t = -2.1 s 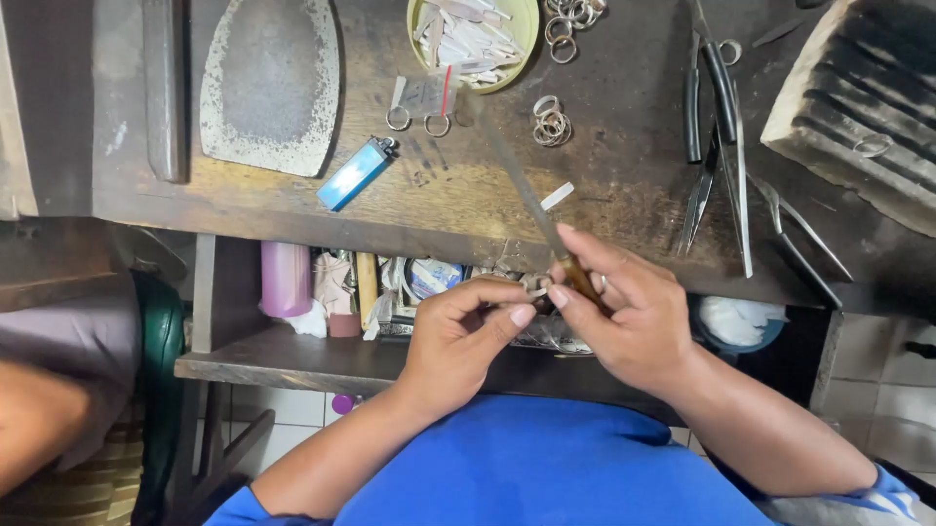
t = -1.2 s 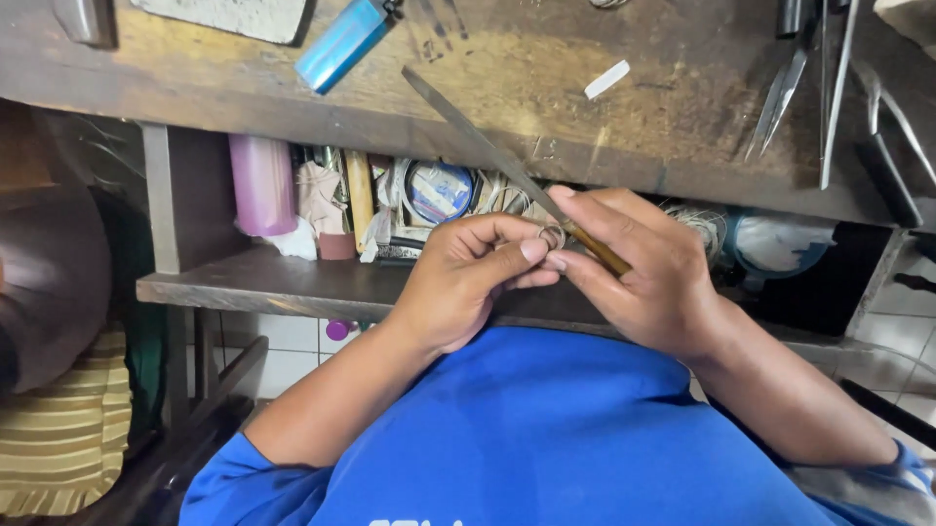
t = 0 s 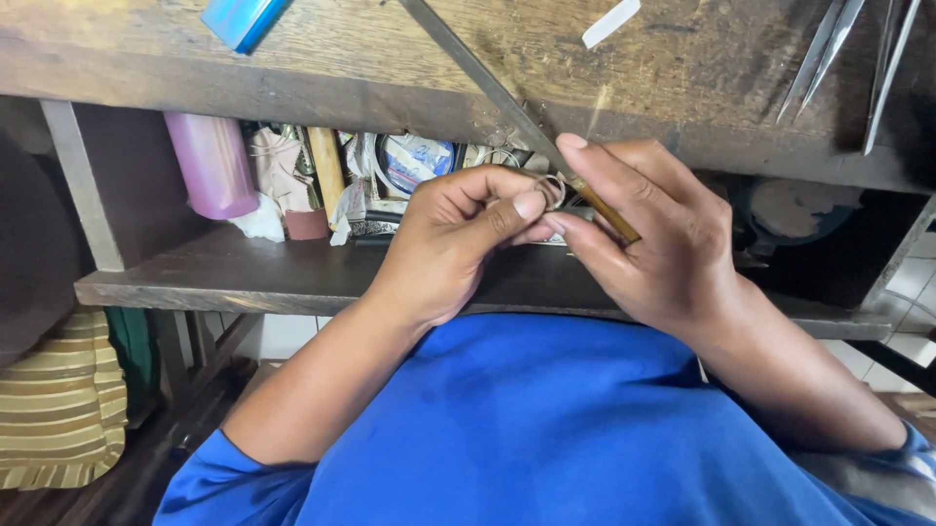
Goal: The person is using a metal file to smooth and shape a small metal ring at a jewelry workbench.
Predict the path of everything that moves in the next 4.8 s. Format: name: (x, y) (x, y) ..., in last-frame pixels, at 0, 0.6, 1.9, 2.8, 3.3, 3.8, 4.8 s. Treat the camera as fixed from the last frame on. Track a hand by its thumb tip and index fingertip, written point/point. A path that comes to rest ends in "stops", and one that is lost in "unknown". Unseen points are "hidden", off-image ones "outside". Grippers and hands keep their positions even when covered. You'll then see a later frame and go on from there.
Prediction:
metal file with wooden handle: (515, 114) (596, 185) (553, 185) (493, 155) (591, 184) (550, 176) (546, 175)
small silver ring: (548, 193) (510, 155) (514, 150) (540, 198) (510, 149) stops
left hand: (536, 199)/(547, 207) (499, 164)/(508, 168) (499, 162)/(504, 169) (530, 197)/(534, 217) (498, 158)/(504, 162) stops
right hand: (553, 204)/(574, 144) (662, 234)/(651, 200) (618, 241)/(602, 194) (575, 207)/(549, 165) (653, 237)/(637, 203) (618, 226)/(607, 194) (611, 224)/(600, 195)

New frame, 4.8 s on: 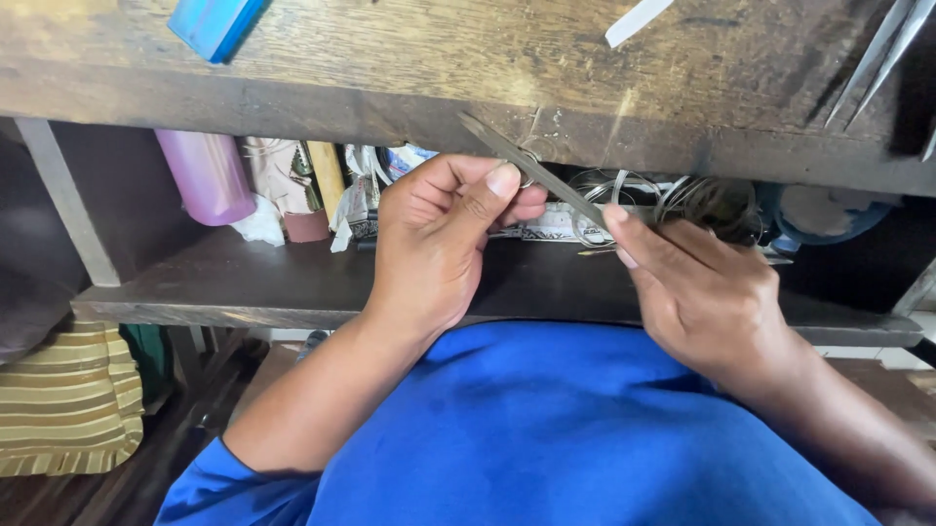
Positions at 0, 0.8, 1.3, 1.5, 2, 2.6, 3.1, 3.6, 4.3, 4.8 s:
metal file with wooden handle: (559, 188) (534, 140) (479, 139) (527, 134) (524, 136) (582, 201) (552, 175) (540, 159) (561, 188) (629, 164)
small silver ring: (522, 169) (547, 201) (550, 227) (531, 200) (528, 193) (519, 176) (518, 174) (523, 173) (576, 286) (522, 302)
left hand: (508, 179)/(514, 180) (530, 210)/(548, 203) (534, 227)/(546, 225) (513, 202)/(530, 199) (517, 206)/(527, 201) (505, 187)/(514, 185) (506, 183)/(514, 181) (508, 182)/(514, 183) (563, 290)/(585, 283) (515, 319)/(504, 320)
right hand: (629, 241)/(618, 214) (639, 243)/(631, 209) (576, 222)/(565, 183) (573, 226)/(587, 178) (582, 220)/(590, 174) (646, 251)/(635, 221) (628, 228)/(614, 202) (619, 214)/(604, 185) (576, 288)/(629, 237) (636, 269)/(685, 218)

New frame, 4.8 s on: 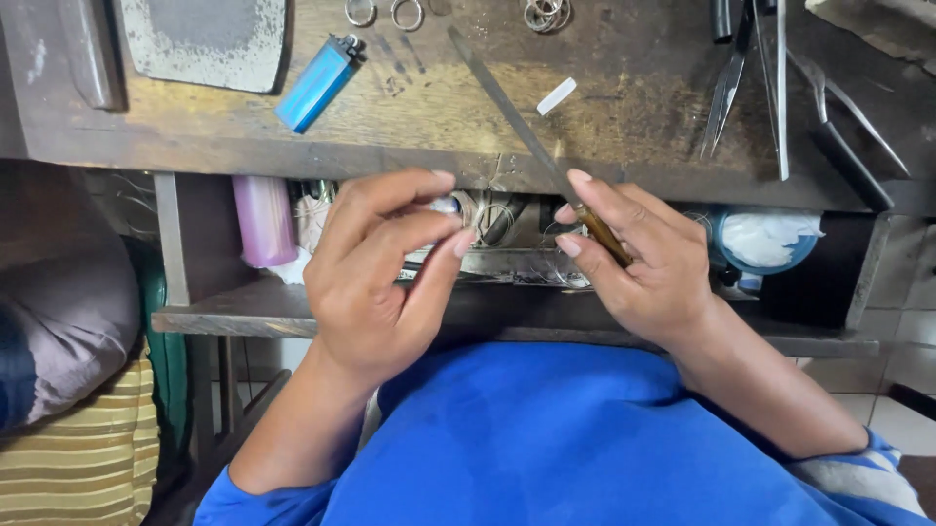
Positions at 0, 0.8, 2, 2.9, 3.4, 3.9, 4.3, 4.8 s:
metal file with wooden handle: (540, 150) (612, 106) (568, 129) (580, 136) (581, 137) (540, 163) (574, 138) (572, 133)
small silver ring: (464, 209) outside outside hidden hidden hidden hidden hidden
small metal ring: hidden hidden hidden hidden outside (555, 226) (572, 221) (567, 209)
left hand: (461, 223)/(453, 221) (491, 17)/outside outside outside outside (552, 227)/(549, 203) (555, 222)/(562, 217) (552, 209)/(560, 225)
right hand: (563, 229)/(578, 178) (618, 196)/(641, 142) (593, 199)/(606, 147) (622, 207)/(635, 154) (620, 204)/(632, 160) (568, 246)/(580, 178) (579, 229)/(609, 167) (570, 228)/(610, 164)

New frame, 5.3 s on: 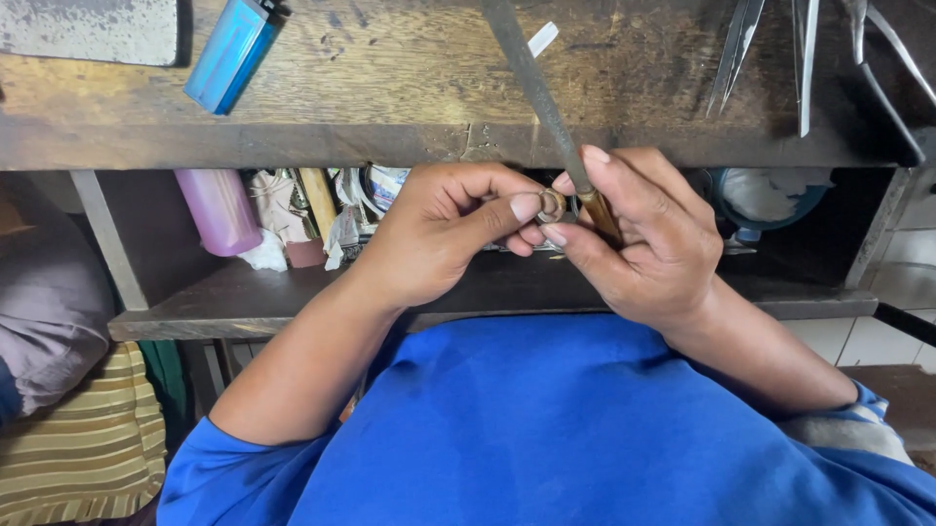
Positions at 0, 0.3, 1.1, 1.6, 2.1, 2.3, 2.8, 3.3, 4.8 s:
metal file with wooden handle: (548, 114) (530, 121) (537, 119) (535, 115) (505, 126) (510, 146) (537, 192) (529, 188) (510, 189)
small metal ring: (550, 206) (549, 208) (545, 204) (540, 202) (463, 180) (457, 173) (455, 172) (452, 168) (452, 163)
left hand: (537, 203)/(554, 215) (542, 202)/(558, 207) (534, 200)/(541, 217) (528, 211)/(539, 216) (452, 189)/(462, 189) (446, 179)/(458, 183) (442, 176)/(456, 180) (439, 172)/(454, 175) (440, 167)/(454, 177)
right hand: (550, 220)/(593, 154) (546, 220)/(583, 163) (542, 217)/(581, 156) (543, 216)/(580, 148) (542, 208)/(549, 156) (576, 214)/(560, 175) (600, 228)/(577, 199) (599, 224)/(578, 199) (570, 222)/(556, 197)

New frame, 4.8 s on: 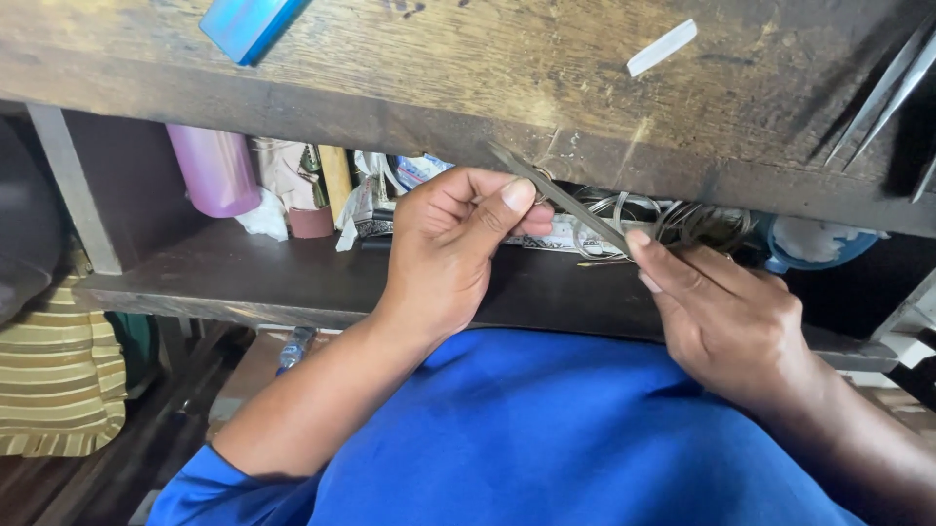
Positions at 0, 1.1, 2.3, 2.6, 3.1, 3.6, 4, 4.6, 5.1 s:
metal file with wooden handle: (585, 215) (539, 167) (582, 216) (544, 159) (498, 185) (599, 207) (613, 226) (545, 181) (546, 177)
small metal ring: (537, 186) (538, 187) (543, 189) (546, 199) (574, 275) (541, 205) (542, 195) stops
left hand: (525, 190)/(533, 199) (526, 190)/(528, 197) (528, 193)/(533, 202) (527, 198)/(541, 206) (552, 272)/(573, 278) (532, 215)/(536, 215) (530, 207)/(535, 207) (539, 208)/(538, 210) (533, 202)/(535, 205)
right hand: (645, 264)/(642, 239) (621, 229)/(607, 203) (642, 273)/(635, 244) (621, 230)/(621, 198) (587, 276)/(591, 241) (664, 284)/(657, 249) (674, 284)/(666, 253) (622, 242)/(613, 211) (617, 239)/(611, 209)

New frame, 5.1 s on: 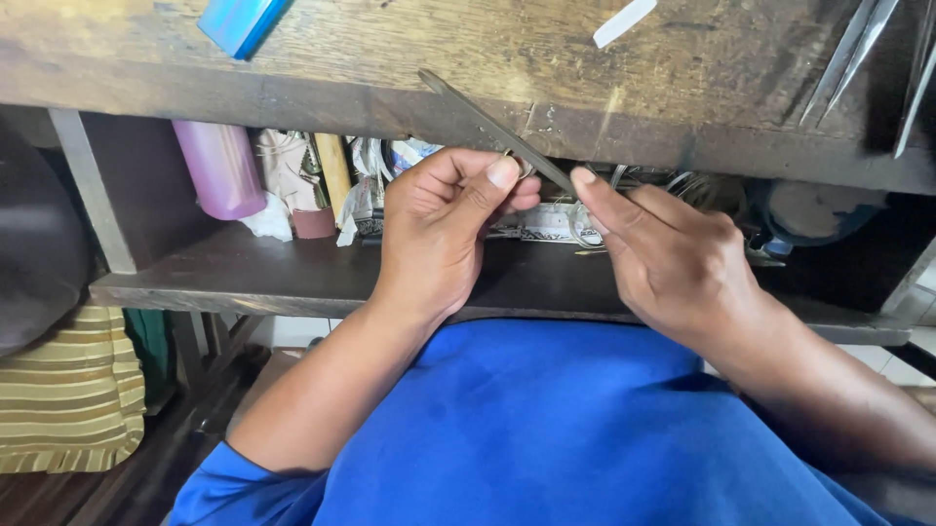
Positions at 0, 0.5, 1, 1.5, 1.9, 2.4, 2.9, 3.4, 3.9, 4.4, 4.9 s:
metal file with wooden handle: (526, 152) (543, 169) (558, 188) (567, 120) (503, 138) (512, 134) (590, 164) (579, 190) (560, 184) (553, 178) (540, 163)
small metal ring: (519, 164) (519, 162) (524, 160) (555, 199) (563, 230) (568, 220) (522, 167) stops
left hand: (510, 170)/(514, 175) (510, 166)/(515, 173) (513, 169)/(514, 174) (537, 199)/(554, 207) (539, 220)/(562, 238) (547, 225)/(567, 224) (505, 173)/(513, 179) stops
right hand: (600, 210)/(589, 177) (618, 225)/(607, 191) (628, 244)/(612, 213) (645, 210)/(636, 166) (574, 230)/(584, 180) (568, 220)/(584, 173) (656, 238)/(649, 189) (644, 234)/(633, 208) (629, 233)/(613, 205) (620, 227)/(607, 203) (618, 218)/(599, 191)

